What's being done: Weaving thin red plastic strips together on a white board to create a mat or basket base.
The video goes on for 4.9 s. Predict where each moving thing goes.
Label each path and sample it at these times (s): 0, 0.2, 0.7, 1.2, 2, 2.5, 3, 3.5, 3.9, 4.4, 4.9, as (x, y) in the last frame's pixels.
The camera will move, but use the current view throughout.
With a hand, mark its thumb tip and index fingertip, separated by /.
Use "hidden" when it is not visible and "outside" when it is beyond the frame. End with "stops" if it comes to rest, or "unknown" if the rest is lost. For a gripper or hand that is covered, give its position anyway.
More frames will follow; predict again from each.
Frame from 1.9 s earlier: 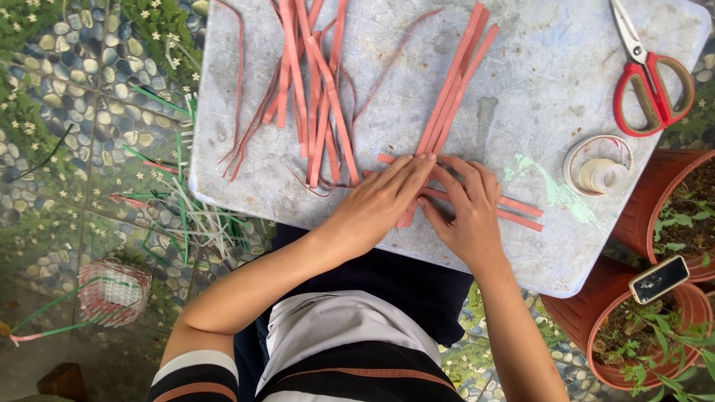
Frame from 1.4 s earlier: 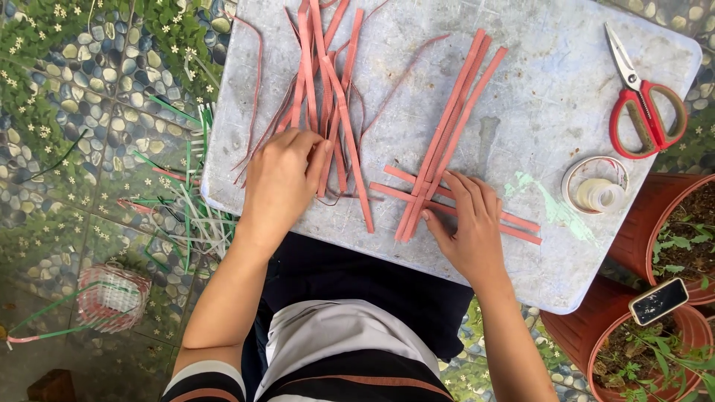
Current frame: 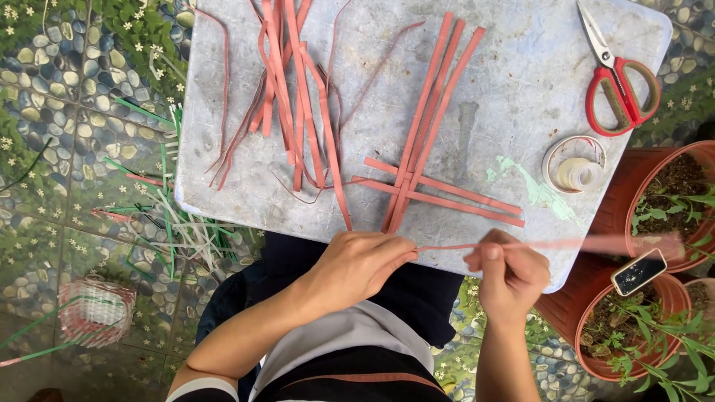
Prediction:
red plastic strip: (542, 243) (540, 282) (544, 218) (522, 184) (500, 157) (499, 161) (485, 159) (468, 169) (463, 168) (451, 180) (453, 166)
left hand: (408, 255)/(409, 253) (404, 251)/(418, 235) (417, 204)/(414, 185) (406, 214)/(417, 173) (406, 215)/(415, 174) (404, 214)/(414, 172) (404, 213)/(412, 173) (404, 214)/(414, 169) (406, 215)/(408, 182) stops
right hand: (496, 248)/(475, 266) (494, 308)/(493, 293) (490, 190)/(488, 179) (458, 162)/(454, 152) (442, 147)/(440, 137) (447, 146)/(448, 142) (437, 140)/(433, 137) (429, 158)/(430, 144) (449, 164)/(437, 161) (434, 171)/(430, 164) (425, 162)/(421, 159)

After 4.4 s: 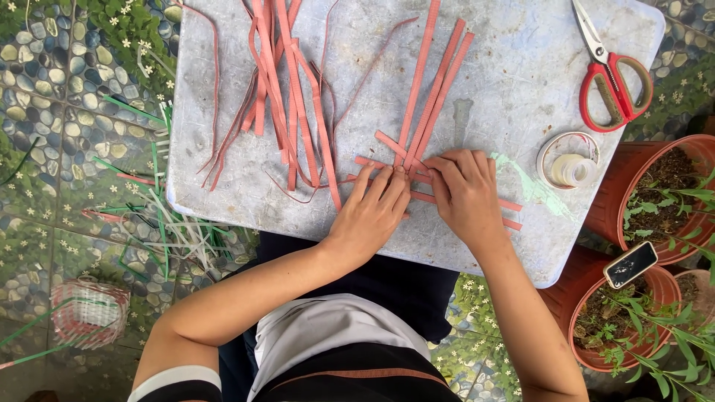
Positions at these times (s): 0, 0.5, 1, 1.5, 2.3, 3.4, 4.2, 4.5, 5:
red plastic strip: (447, 176) (449, 162) (441, 166) stops
left hand: (406, 211)/(404, 180) (405, 209)/(400, 181) (406, 209)/(403, 179) (407, 210)/(403, 179) (402, 217)/(411, 161) (392, 187)/(413, 159) (394, 198)/(410, 178) (393, 193)/(407, 170) (387, 189)/(403, 159)
right hand: (429, 168)/(425, 161) (420, 159)/(416, 156) (426, 162)/(422, 159) (429, 168)/(421, 162) (415, 182)/(423, 156) stops

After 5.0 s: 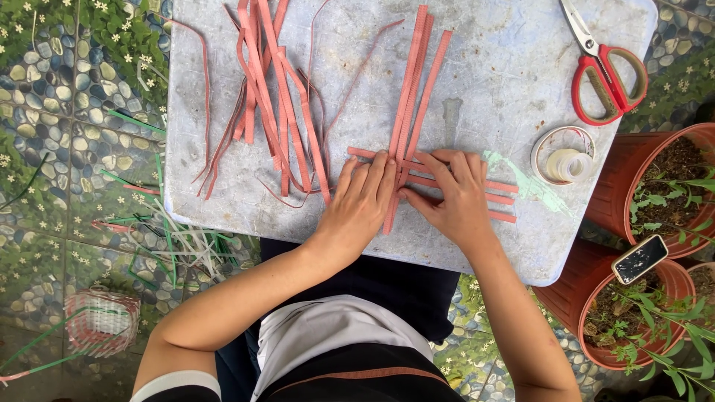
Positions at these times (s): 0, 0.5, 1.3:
left hand: (376, 192)/(391, 162) (379, 205)/(389, 161) (383, 210)/(393, 158)

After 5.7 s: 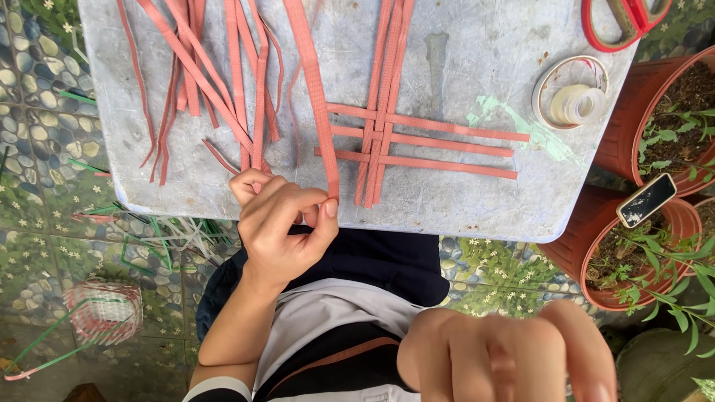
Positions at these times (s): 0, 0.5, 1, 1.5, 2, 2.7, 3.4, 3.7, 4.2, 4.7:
red plastic strip: (314, 84) (337, 45) (399, 87) (378, 94) (383, 99) (513, 156) (478, 31) (464, 43) (442, 58) (440, 68)
left hand: (330, 192)/(329, 207) (330, 185)/(330, 195) (358, 224)/(358, 231) (357, 224)/(355, 232) (351, 220)/(354, 231) (413, 223)/(400, 233) (371, 175)/(384, 138) (370, 168)/(376, 131) (372, 171)/(380, 143) (369, 176)/(377, 169)
right hand: outside/(601, 400) (462, 198)/(490, 208) (444, 216)/(472, 217) (448, 273)/(475, 256) (443, 284)/(477, 267) (419, 210)/(408, 213) (451, 57)/(464, 46) (438, 81)/(449, 71) (428, 100)/(434, 79) (436, 102)/(441, 73)

